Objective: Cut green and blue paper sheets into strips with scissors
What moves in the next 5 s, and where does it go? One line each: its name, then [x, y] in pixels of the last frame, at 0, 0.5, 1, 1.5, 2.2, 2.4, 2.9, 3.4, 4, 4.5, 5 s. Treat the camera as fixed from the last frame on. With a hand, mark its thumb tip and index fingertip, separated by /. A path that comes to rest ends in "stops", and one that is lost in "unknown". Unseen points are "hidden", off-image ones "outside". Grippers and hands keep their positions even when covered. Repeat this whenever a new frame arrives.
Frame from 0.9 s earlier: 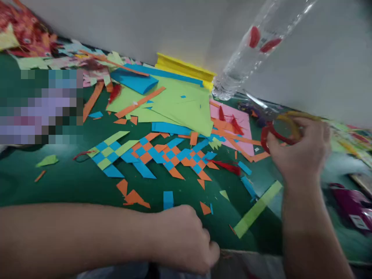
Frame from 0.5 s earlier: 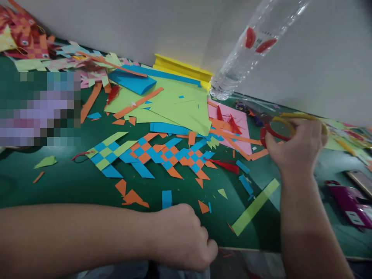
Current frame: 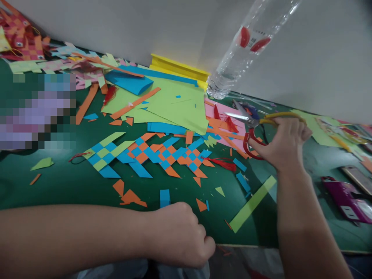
scissors with red and yellow handles: [261, 124] [245, 134] [237, 135] [240, 134] [257, 127] [261, 126] [281, 125] [272, 125] [261, 141] [255, 149] [253, 149]
right hand: [244, 138]/[267, 121] [241, 139]/[248, 126] [236, 138]/[238, 131] [241, 136]/[242, 131] [254, 135]/[261, 125] [257, 136]/[265, 124] [271, 134]/[289, 125] [255, 133]/[282, 121] [257, 149]/[262, 135] [259, 157]/[258, 144] [258, 155]/[254, 147]

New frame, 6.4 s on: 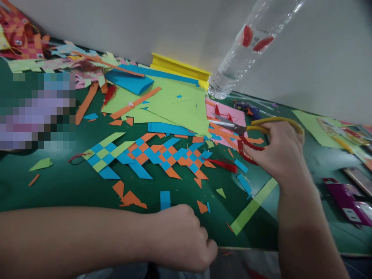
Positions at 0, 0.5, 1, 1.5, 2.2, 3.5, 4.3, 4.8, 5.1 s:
scissors with red and yellow handles: [249, 132] [241, 137] [235, 138] [240, 132] [285, 119] [240, 133] stops
left hand: [197, 247]/[193, 248] [198, 248]/[193, 248] [198, 247]/[193, 249] [198, 247]/[193, 248] [196, 245]/[192, 246] [205, 277]/[190, 275] [154, 242]/[136, 253] [94, 206]/[100, 200] [77, 187]/[83, 179]
right hand: [244, 140]/[254, 128] [239, 144]/[246, 133] [237, 140]/[239, 137] [244, 137]/[247, 129] [274, 128]/[297, 117] [241, 140]/[249, 135] [240, 138]/[245, 135] [256, 131]/[255, 125] [216, 150]/[214, 146]

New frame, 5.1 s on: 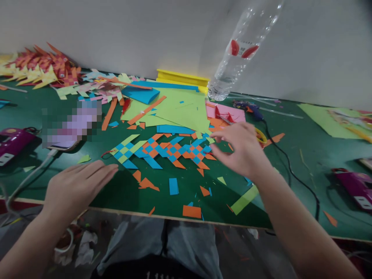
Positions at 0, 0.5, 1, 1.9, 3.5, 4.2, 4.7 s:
left hand: [109, 172]/[111, 169] [105, 163]/[113, 165] [105, 158]/[118, 159] [101, 156]/[121, 155] unknown
right hand: [213, 142]/[211, 140] [190, 158]/[190, 156] [190, 154]/[192, 158] [194, 152]/[194, 159] [223, 161]/[222, 160] [204, 174]/[204, 176] [201, 174]/[193, 170]

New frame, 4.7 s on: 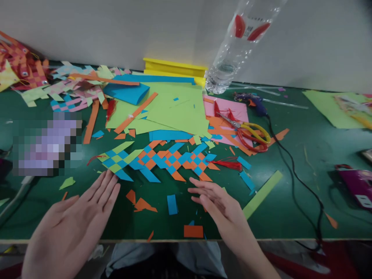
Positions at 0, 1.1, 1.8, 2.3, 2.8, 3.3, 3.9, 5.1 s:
blue, orange and green woven paper fish: [160, 159] [161, 157] [161, 155] [161, 154] [161, 151] [160, 148] [156, 149] [153, 154]
left hand: [83, 196]/[99, 175] [104, 178]/[113, 161] [116, 171]/[117, 149] [119, 163]/[127, 147] [120, 162]/[118, 164] [112, 161]/[109, 171] [104, 163]/[108, 155] [124, 181]/[134, 172]
right hand: [201, 193]/[192, 185] [206, 201]/[196, 185] [204, 201]/[195, 185] [203, 202]/[197, 180] [197, 202]/[195, 178] [187, 201]/[185, 177] [197, 185]/[187, 172] [196, 162]/[192, 149]

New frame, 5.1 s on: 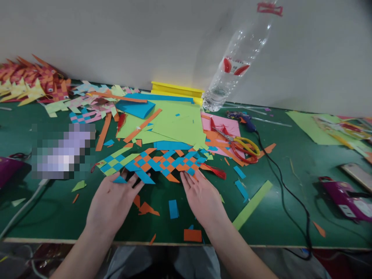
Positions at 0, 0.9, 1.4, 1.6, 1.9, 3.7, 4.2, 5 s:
blue, orange and green woven paper fish: [156, 162] [160, 150] [164, 138] [165, 134] [165, 128] [155, 101] [159, 101] [158, 99]
left hand: [130, 186]/[141, 177] [144, 172]/[149, 170] [130, 142]/[132, 148] [128, 136]/[129, 141] [128, 132]/[129, 135] [131, 95]/[129, 97] [126, 91]/[128, 92] [128, 91]/[130, 89]
right hand: [195, 170]/[191, 158] [209, 162]/[202, 152] [210, 148]/[203, 140] [209, 144]/[205, 134] [208, 132]/[209, 129] [177, 96]/[175, 97] unknown

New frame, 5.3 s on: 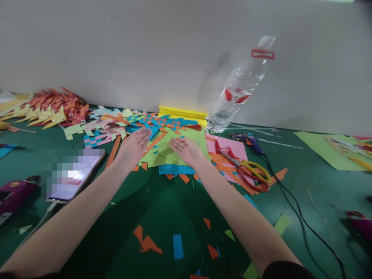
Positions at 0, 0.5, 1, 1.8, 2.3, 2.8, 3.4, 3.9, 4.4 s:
light green paper sheet: [176, 144] [176, 144] [176, 144] [176, 144] [176, 144] [176, 144] [180, 159] stops
left hand: [141, 134]/[144, 129] [134, 162]/[134, 164] [126, 160]/[126, 162] [121, 157]/[121, 161] [143, 164]/[141, 168] [152, 172]/[156, 163] [157, 181]/[160, 160] [154, 177]/[154, 179] [131, 131]/[131, 130]
right hand: [179, 136]/[175, 136] [188, 172]/[185, 170] [180, 179]/[172, 177] [191, 189]/[191, 190] [199, 177]/[197, 176] [194, 178]/[195, 166] [195, 185]/[189, 176] [193, 190]/[188, 175] [194, 191]/[189, 177]

